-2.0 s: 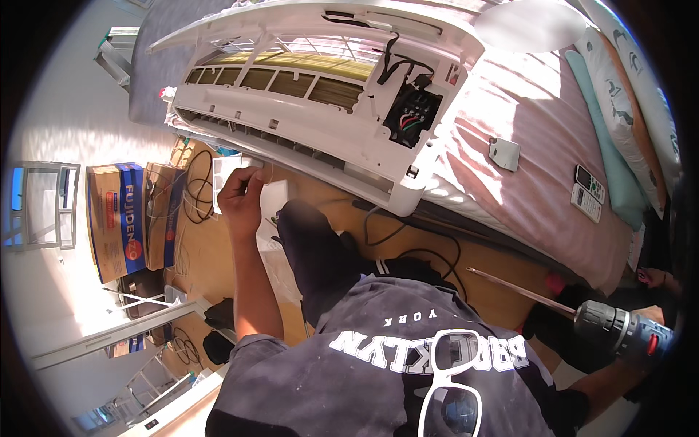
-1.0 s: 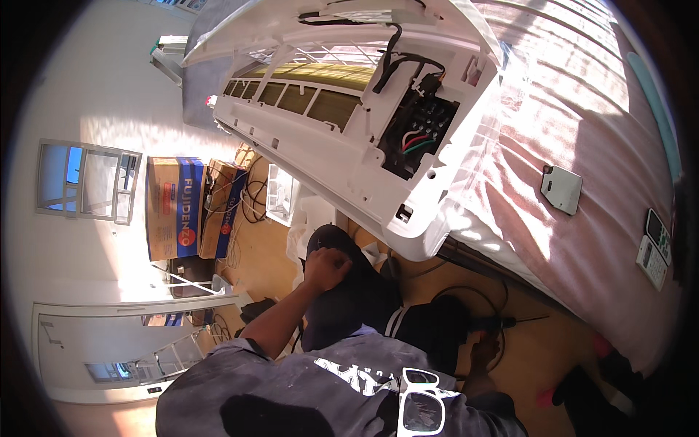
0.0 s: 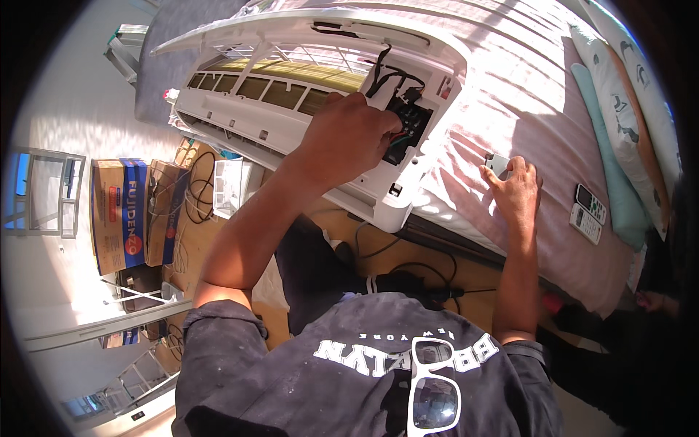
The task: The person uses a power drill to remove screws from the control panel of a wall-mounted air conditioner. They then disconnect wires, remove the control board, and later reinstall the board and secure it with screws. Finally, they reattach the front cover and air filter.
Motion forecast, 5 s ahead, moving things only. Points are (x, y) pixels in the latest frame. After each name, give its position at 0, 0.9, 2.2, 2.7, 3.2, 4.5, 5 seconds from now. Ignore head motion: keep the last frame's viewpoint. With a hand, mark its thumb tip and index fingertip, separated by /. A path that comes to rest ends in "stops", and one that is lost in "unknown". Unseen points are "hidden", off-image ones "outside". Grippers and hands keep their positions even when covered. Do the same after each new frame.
small gray and black terminal cover plate: (499, 167) (502, 171) (430, 154) (404, 128) (403, 121) (406, 120) (404, 127)
black cable with connector: (378, 79) (378, 79) (382, 50) (378, 53) (375, 57) (350, 90) (365, 91)
left hand: (386, 137)/(393, 130) (387, 142)/(406, 123) (407, 115)/(405, 112) (404, 97)/(398, 91) (377, 112)/(386, 97) (370, 131)/(370, 112) (386, 142)/(375, 125)
right hand: (485, 170)/(511, 167) (491, 176)/(509, 158) (438, 189)/(435, 153) (414, 155)/(410, 127) (416, 144)/(412, 129) (423, 142)/(413, 123) (415, 149)/(408, 133)

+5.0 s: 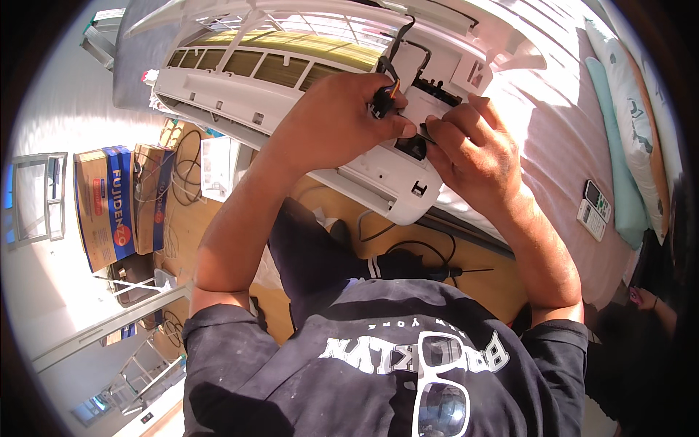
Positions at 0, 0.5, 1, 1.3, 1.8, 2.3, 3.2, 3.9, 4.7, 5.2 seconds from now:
small gray and black terminal cover plate: (426, 113) (431, 110) (426, 111) (428, 113) (422, 145) (431, 132) (435, 113) (437, 110) (432, 106) (431, 104)
black cable with connector: (387, 70) (383, 62) (390, 72) (411, 82) (422, 95) (411, 102) (422, 96) (427, 97) (431, 90) (419, 93)
left hand: (406, 130)/(391, 108) (406, 109)/(399, 95) (392, 131)/(395, 107) (402, 136)/(413, 110) (407, 147)/(432, 128) (404, 145)/(418, 139) (406, 144)/(417, 136) (401, 140)/(422, 132) (398, 139)/(431, 121) (396, 136)/(424, 126)
right hand: (438, 139)/(434, 123) (441, 123)/(440, 104) (429, 143)/(431, 122) (430, 141)/(430, 121) (452, 93)/(436, 76) (433, 83)/(440, 81) (448, 84)/(449, 80) (446, 85)/(445, 79) (448, 81)/(443, 76) (456, 83)/(459, 80)

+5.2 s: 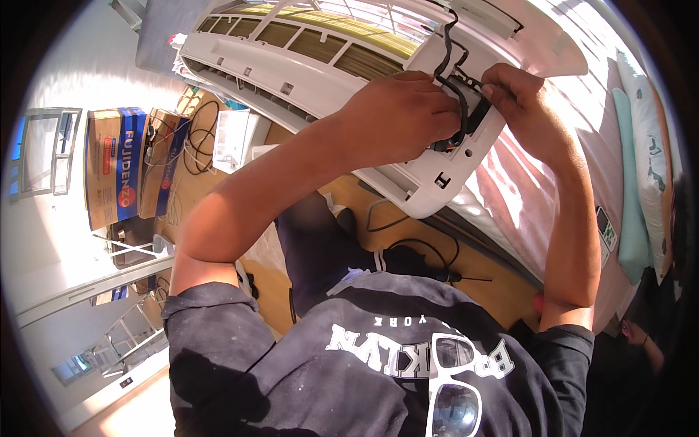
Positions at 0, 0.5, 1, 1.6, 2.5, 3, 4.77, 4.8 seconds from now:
black cable with connector: (452, 90) (459, 84) (468, 86) (465, 85) (496, 96) (484, 92) (461, 30) (461, 30)
left hand: (423, 128)/(453, 122) (428, 135)/(453, 125) (425, 135)/(442, 125) (430, 135)/(443, 118) (456, 131)/(462, 121) (445, 123)/(457, 106) (443, 94)/(458, 92) (441, 95)/(457, 93)
right hand: (489, 87)/(491, 85) (488, 106)/(485, 97) (484, 102)/(484, 89) (483, 95)/(479, 82) (479, 88)/(472, 78) (468, 121)/(474, 84) (448, 133)/(445, 121) (450, 134)/(446, 121)

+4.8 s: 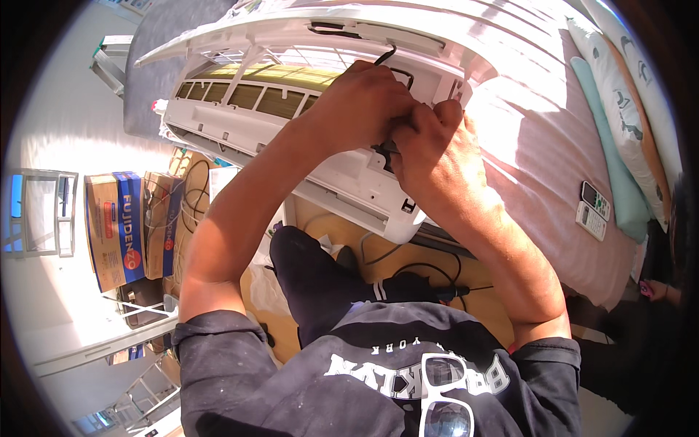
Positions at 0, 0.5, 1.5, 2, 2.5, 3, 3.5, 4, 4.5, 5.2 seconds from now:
small gray and black terminal cover plate: hidden (413, 119) (381, 121) (413, 132) (414, 129) (413, 125) (409, 122) (407, 125) (407, 125) (435, 139)
black cable with connector: (386, 57) (375, 55) (362, 65) (359, 76) stops
left hand: (396, 118)/(410, 112) (386, 127)/(417, 108) (364, 132)/(383, 117) (380, 143)/(386, 126) (388, 160)/(389, 134) (399, 151)/(404, 146) (392, 151)/(407, 136) (394, 151)/(410, 142) (391, 151)/(403, 144) (410, 153)/(425, 144)
right hand: (409, 153)/(404, 142) (407, 152)/(408, 145) (411, 144)/(398, 128) (455, 124)/(452, 116) (457, 131)/(451, 124) (441, 128)/(437, 110) (428, 107)/(445, 92) (424, 102)/(427, 85) (432, 141)/(433, 110) (445, 152)/(445, 114)

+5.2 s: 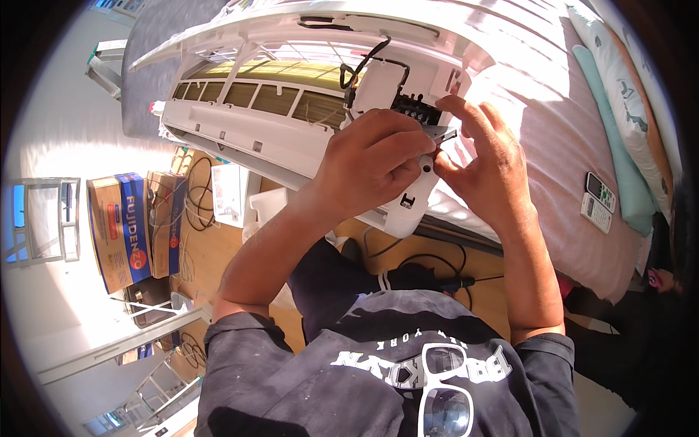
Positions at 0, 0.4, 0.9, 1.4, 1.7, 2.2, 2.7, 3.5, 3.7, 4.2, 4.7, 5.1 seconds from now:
small gray and black terminal cover plate: (436, 137) (481, 170) (490, 179) (491, 172) (490, 171) (482, 173) (495, 180) (488, 187) (488, 190) (455, 167) (449, 165) (458, 177)
left hand: (410, 153)/(425, 144) (406, 119)/(406, 110) (403, 103)/(395, 101) (411, 105)/(402, 106) (411, 102)/(411, 95) (410, 121)/(406, 116) (413, 108)/(400, 106) (412, 105)/(398, 73) (405, 111)/(383, 68) (400, 109)/(389, 99) (400, 106)/(394, 101) (398, 100)/(393, 93)
right hand: (447, 149)/(445, 111) (483, 175)/(483, 157) (485, 189)/(489, 172) (486, 182)/(490, 167) (484, 182)/(497, 172) (476, 183)/(488, 176) (489, 191)/(504, 182) (485, 200)/(496, 192) (488, 201)/(493, 158) (457, 158)/(420, 108) (456, 153)/(424, 118) (460, 168)/(428, 114)

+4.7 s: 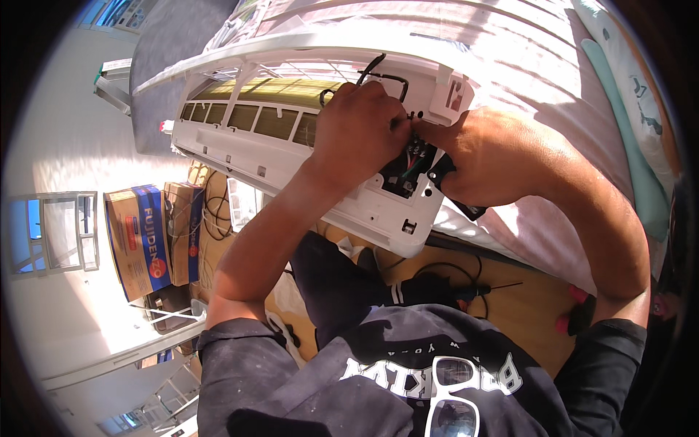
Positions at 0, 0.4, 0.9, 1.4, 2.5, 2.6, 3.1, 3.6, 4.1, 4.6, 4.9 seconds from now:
small gray and black terminal cover plate: (453, 186) (463, 198) (486, 205) (493, 153) (406, 141) (408, 139) (414, 141) (411, 144) (409, 150) (411, 148) (414, 145)
left hand: (402, 124)/(396, 119) (400, 117)/(394, 111) (398, 108)/(399, 96) (400, 110)/(405, 94) (390, 174)/(381, 144) (392, 174)/(383, 147) (386, 168)/(393, 146) (384, 179)/(400, 161) (373, 172)/(400, 155) (381, 182)/(409, 162) (389, 182)/(408, 168)
right hand: (460, 174)/(428, 135) (465, 190)/(431, 131) (455, 180)/(442, 141) (508, 152)/(488, 127) (418, 171)/(400, 143) (424, 172)/(399, 144) (433, 173)/(436, 147) (424, 183)/(428, 154) (441, 162)/(434, 126) (462, 154)/(444, 126) (463, 151)/(448, 131)

